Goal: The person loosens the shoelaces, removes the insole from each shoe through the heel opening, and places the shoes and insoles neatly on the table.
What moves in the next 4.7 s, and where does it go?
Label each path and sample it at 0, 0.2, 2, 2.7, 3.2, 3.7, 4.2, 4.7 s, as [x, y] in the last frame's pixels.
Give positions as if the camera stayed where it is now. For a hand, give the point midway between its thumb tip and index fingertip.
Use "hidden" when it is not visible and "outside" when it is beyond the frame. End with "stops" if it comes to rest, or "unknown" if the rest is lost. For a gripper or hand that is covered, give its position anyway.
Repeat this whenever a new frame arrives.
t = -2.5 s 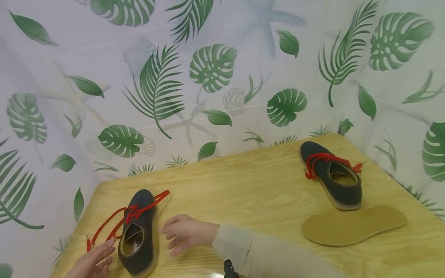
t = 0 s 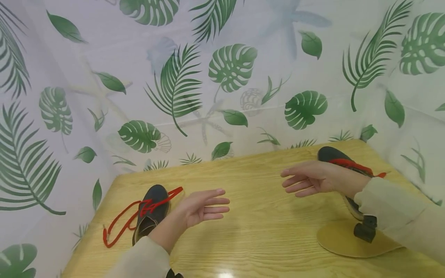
navy shoe with red laces: [349, 176] [349, 176] [349, 176] [352, 181] [352, 181] [339, 181] [333, 181] [324, 182]
red shoelace: [346, 163] [346, 163] [346, 163] [342, 164] [342, 164] [329, 164] [324, 164] [316, 165]
left hand: [230, 187] [240, 189] [337, 186] [348, 187] [348, 185] [336, 183] [329, 182] [321, 183]
right hand: [285, 170] [298, 170] unknown

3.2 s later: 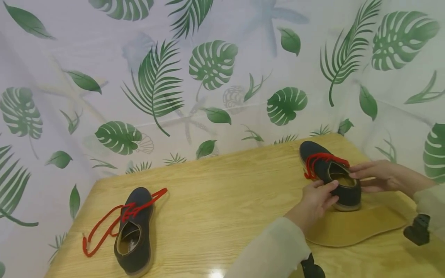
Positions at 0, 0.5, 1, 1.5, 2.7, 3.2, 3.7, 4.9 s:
navy shoe with red laces: [331, 174] [319, 175] [314, 175] [306, 176] [293, 178] [287, 180] [278, 182] [253, 193]
red shoelace: [322, 158] [310, 159] [305, 159] [298, 160] [283, 163] [277, 165] [269, 167] [243, 179]
left hand: [328, 178] [317, 177] [311, 176] [303, 177] [292, 180] [287, 181] [276, 184] [257, 197]
right hand: [344, 169] [333, 170] [327, 170] [318, 171] [304, 172] [299, 173] [291, 175] [270, 183]

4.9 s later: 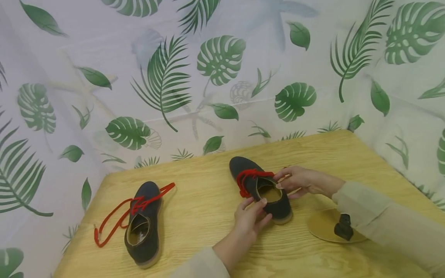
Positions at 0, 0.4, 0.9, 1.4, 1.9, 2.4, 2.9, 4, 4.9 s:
navy shoe with red laces: [261, 188] [253, 196] [248, 203] [249, 204] [249, 204] [249, 204] [249, 204] [237, 208] [234, 212]
red shoelace: [250, 175] [243, 183] [239, 191] [240, 190] [240, 190] [239, 190] [239, 192] [230, 203] [228, 207]
left hand: [264, 193] [262, 200] [265, 213] [244, 192] [235, 177] [235, 173] [237, 179] [223, 194] [223, 207]
right hand: [277, 180] [270, 185] [268, 189] [276, 194] [282, 197] [281, 199] [281, 197] [274, 188] [273, 193]

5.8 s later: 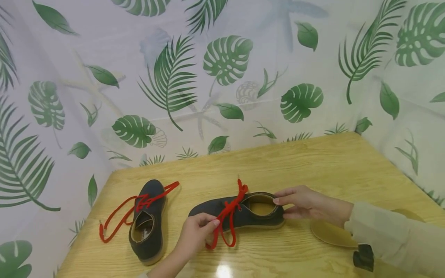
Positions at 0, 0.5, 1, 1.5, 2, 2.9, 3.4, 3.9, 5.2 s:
left hand: [228, 214] [239, 229] [224, 187] [209, 178] [198, 178] [191, 174] [173, 170] [137, 164] unknown

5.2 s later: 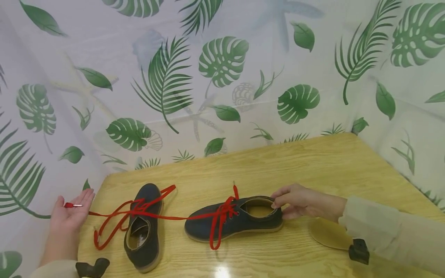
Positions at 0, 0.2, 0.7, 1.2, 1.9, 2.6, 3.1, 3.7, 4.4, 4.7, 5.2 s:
red shoelace: [222, 212] [221, 213] [221, 213] [221, 213] [221, 213] [222, 211] [223, 209] [216, 209] [204, 209] [203, 204] [200, 209]

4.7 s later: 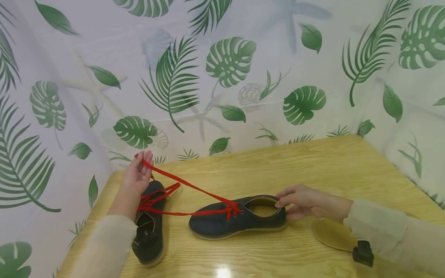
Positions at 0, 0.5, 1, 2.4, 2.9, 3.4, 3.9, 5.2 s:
left hand: [157, 150] [151, 168] [156, 179] [210, 186] [231, 200] [243, 203] [243, 205] [239, 204]

